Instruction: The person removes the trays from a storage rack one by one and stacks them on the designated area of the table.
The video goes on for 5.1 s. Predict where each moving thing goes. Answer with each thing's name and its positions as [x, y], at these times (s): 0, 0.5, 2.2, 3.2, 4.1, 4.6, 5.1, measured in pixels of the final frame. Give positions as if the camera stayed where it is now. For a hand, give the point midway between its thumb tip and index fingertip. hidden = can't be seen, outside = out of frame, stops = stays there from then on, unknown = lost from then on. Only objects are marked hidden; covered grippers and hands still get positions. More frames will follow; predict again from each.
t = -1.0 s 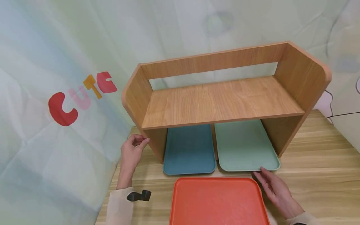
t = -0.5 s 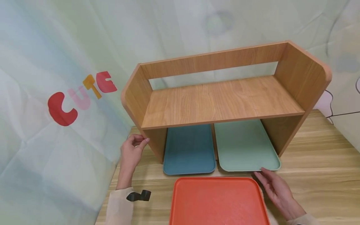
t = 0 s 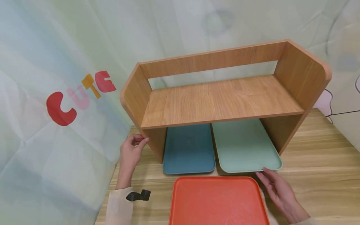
mint green tray: [244, 141] [243, 143] hidden [220, 166] [216, 180] [216, 188] [216, 197]

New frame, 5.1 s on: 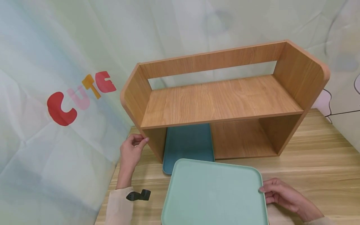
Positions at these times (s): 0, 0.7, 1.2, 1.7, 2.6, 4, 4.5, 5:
mint green tray: [215, 196] hidden hidden [220, 205] stops

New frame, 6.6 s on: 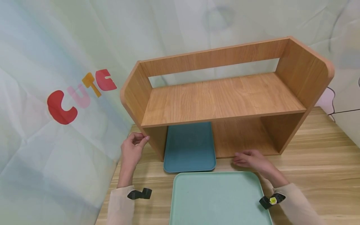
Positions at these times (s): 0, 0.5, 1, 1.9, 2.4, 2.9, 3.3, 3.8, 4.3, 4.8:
right hand: [228, 154] [221, 156] [215, 156] [207, 157] [206, 158] [204, 157] stops

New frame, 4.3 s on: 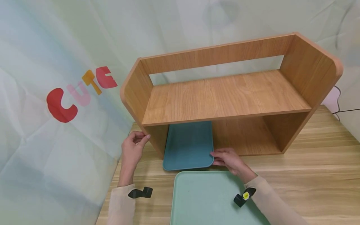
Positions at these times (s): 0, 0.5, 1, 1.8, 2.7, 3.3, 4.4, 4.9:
blue tray: [190, 142] [190, 142] [193, 143] [199, 146] [208, 162] [210, 170] [212, 187] [212, 193]
right hand: [204, 152] [205, 153] [210, 154] [223, 153] [235, 160] [239, 164] [238, 166] [237, 168]

